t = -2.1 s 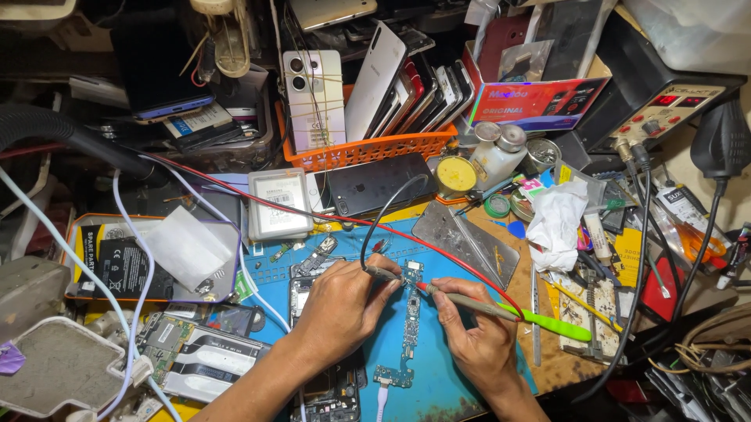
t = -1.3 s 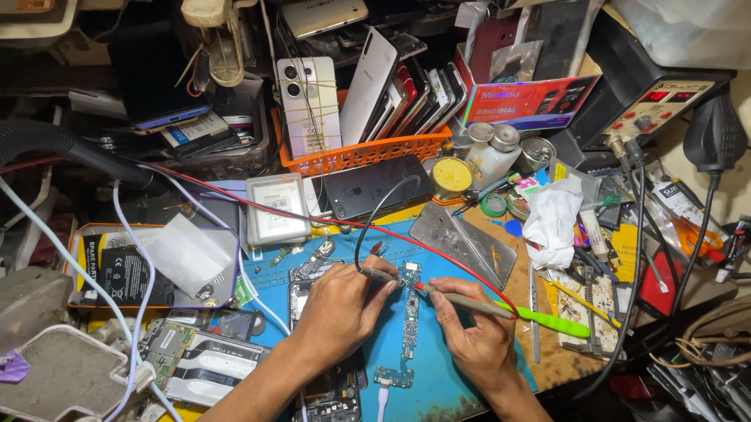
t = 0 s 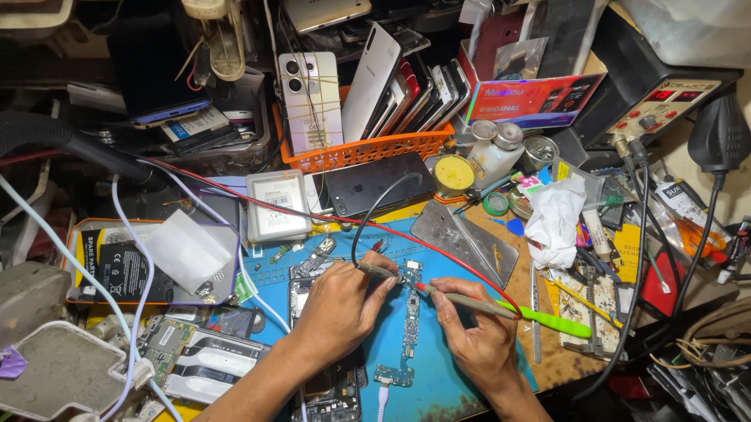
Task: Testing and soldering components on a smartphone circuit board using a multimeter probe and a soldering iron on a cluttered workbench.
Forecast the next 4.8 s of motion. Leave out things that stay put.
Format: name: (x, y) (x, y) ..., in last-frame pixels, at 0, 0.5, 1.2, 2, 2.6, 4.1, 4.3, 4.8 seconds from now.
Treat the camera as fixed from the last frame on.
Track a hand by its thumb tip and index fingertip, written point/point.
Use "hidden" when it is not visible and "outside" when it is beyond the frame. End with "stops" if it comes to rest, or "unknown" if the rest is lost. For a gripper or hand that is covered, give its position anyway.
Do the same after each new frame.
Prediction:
red-lead multimeter probe: (465, 301) (470, 300) (470, 296) (472, 295) (471, 292) (415, 380) (430, 385) (437, 289)
black-lead multimeter probe: (378, 271) (375, 269) (374, 267) (381, 268) (380, 269) (362, 257) (364, 260) (379, 272)
narrow smartphone circuit board: (410, 325) (410, 325) (410, 325) (410, 325) (410, 325) (393, 310) (401, 313) (392, 312)
right hand: (438, 295)/(437, 284) (441, 293)/(442, 285) (443, 290)/(444, 278) (445, 288)/(443, 279) (444, 288)/(444, 275) (393, 366)/(392, 345) (431, 364)/(414, 354) (442, 299)/(428, 271)

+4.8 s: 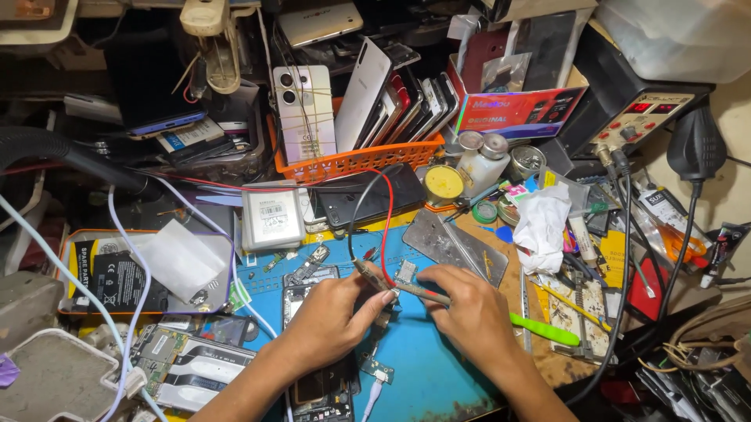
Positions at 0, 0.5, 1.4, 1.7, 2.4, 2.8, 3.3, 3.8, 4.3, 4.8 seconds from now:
red-lead multimeter probe: (429, 295) (472, 270) (453, 283) (452, 283) (454, 282) (456, 281) (453, 281) (458, 280) (456, 282) (462, 276)
black-lead multimeter probe: (372, 279) (355, 262) (366, 270) stops
left hand: (389, 294)/(384, 296) (373, 277)/(379, 272) (378, 281)/(382, 274) (380, 282)/(382, 274) (381, 281)/(383, 272) (387, 287)/(384, 280) (386, 286)/(384, 281) (386, 286)/(384, 280) (386, 287)/(385, 284) (382, 284)/(381, 278)
right hand: (434, 305)/(420, 278) (458, 267)/(440, 273) (423, 281)/(425, 278) (423, 282)/(425, 278) (423, 281)/(425, 278) (426, 280)/(429, 275) (423, 280)/(427, 277) (429, 279)/(433, 277) (428, 281)/(430, 276) (436, 279)/(435, 277)

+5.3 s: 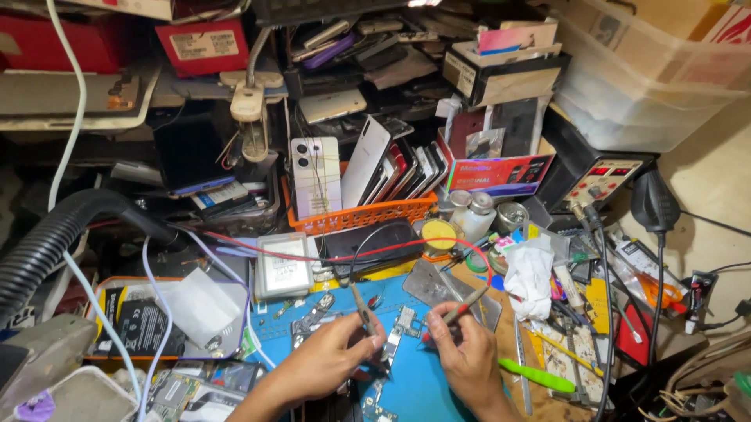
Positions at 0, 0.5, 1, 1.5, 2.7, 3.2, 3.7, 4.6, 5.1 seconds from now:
red-lead multimeter probe: (455, 312) (443, 286) (444, 302) (443, 302) (433, 311) (434, 311) (435, 312) (455, 301) (439, 304)
black-lead multimeter probe: (366, 316) (369, 316) (351, 302) (350, 302) (354, 305) (355, 307) (354, 305) (347, 301) (357, 311)
left hand: (384, 335)/(382, 344) (388, 331)/(390, 337) (367, 313)/(371, 313) (368, 313)/(373, 312) (371, 317)/(374, 314) (371, 317)/(373, 314) (371, 318)/(373, 314) (365, 311)/(370, 314) (376, 329)/(377, 335)
right hand: (432, 317)/(431, 320) (419, 300)/(421, 301) (415, 315)/(416, 310) (417, 306)/(419, 304) (406, 316)/(406, 315) (407, 316)/(408, 316) (409, 317)/(408, 315) (430, 305)/(431, 305) (416, 313)/(417, 311)

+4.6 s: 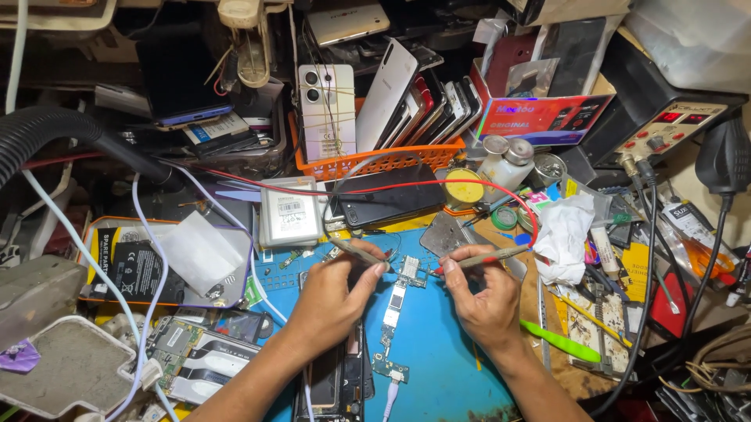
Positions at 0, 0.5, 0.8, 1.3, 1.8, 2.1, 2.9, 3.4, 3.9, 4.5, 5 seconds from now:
red-lead multimeter probe: (479, 259) (461, 261) (457, 257) (474, 291) (478, 336) (471, 334) (468, 358) (491, 342) (380, 394) outside outside
black-lead multimeter probe: (359, 253) (369, 264) (377, 267) (366, 259) (366, 297) (366, 297) (368, 314) (413, 362) (460, 360) (501, 358) hidden
left hand: (378, 265)/(383, 269) (389, 285)/(390, 291) (397, 290)/(400, 294) (383, 282)/(385, 291) (382, 320)/(386, 315) (382, 318)/(384, 317) (387, 335)/(390, 331) (421, 385)/(404, 378) (352, 372)/(427, 296) outside (255, 398)/(297, 385)
right hand: (450, 262)/(451, 262) (434, 270)/(435, 268) (431, 268)/(432, 265) (441, 301)/(436, 295) (442, 335)/(444, 329) (436, 337)/(435, 330) (430, 352)/(434, 349) (474, 356)/(454, 324) (492, 415)/(489, 407) (492, 361)/(483, 330) (457, 415)/(450, 388)

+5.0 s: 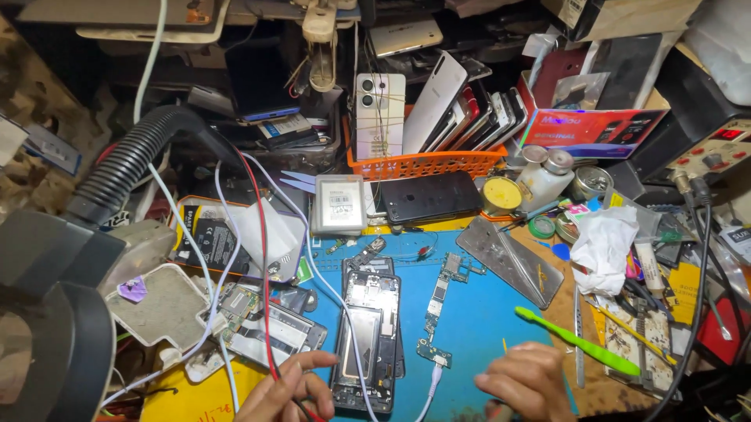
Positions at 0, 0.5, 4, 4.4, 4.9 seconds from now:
red-lead multimeter probe: (293, 399) hidden hidden hidden (441, 376)
black-lead multimeter probe: hidden hidden (483, 355) (484, 343) (485, 328)
left hand: (297, 366)/(333, 362) outside/(453, 394) outside/(449, 370) (459, 371)/(479, 344) (460, 385)/(477, 310)
right hand: (483, 403)/(478, 378) outside outside/(472, 395) (476, 406)/(478, 385) (446, 376)/(453, 365)

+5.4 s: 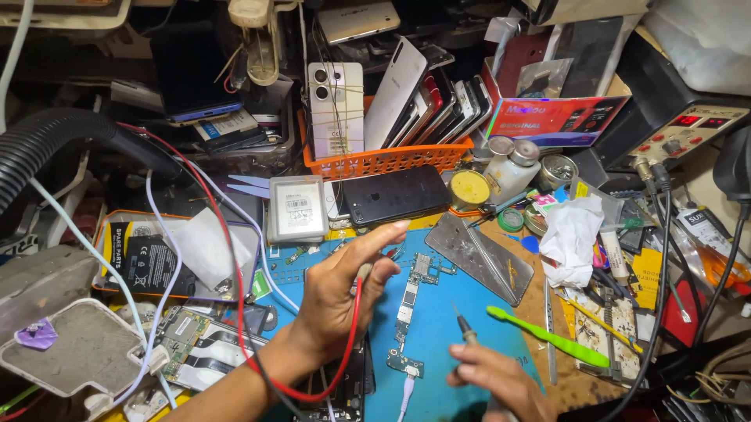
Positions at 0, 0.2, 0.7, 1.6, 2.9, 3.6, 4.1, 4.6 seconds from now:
red-lead multimeter probe: (365, 272) (392, 262) (381, 272) (373, 270) stops
black-lead multimeter probe: (472, 342) (474, 385) (491, 325) (473, 333) (466, 330) stops
left hand: (388, 264)/(399, 229) (388, 267)/(403, 241) (395, 280)/(398, 272) (391, 275)/(401, 270) stops
right hand: (472, 420)/(463, 366) (496, 402)/(484, 371) (459, 308)/(461, 300) (438, 306)/(450, 305) (433, 310)/(438, 307) stops

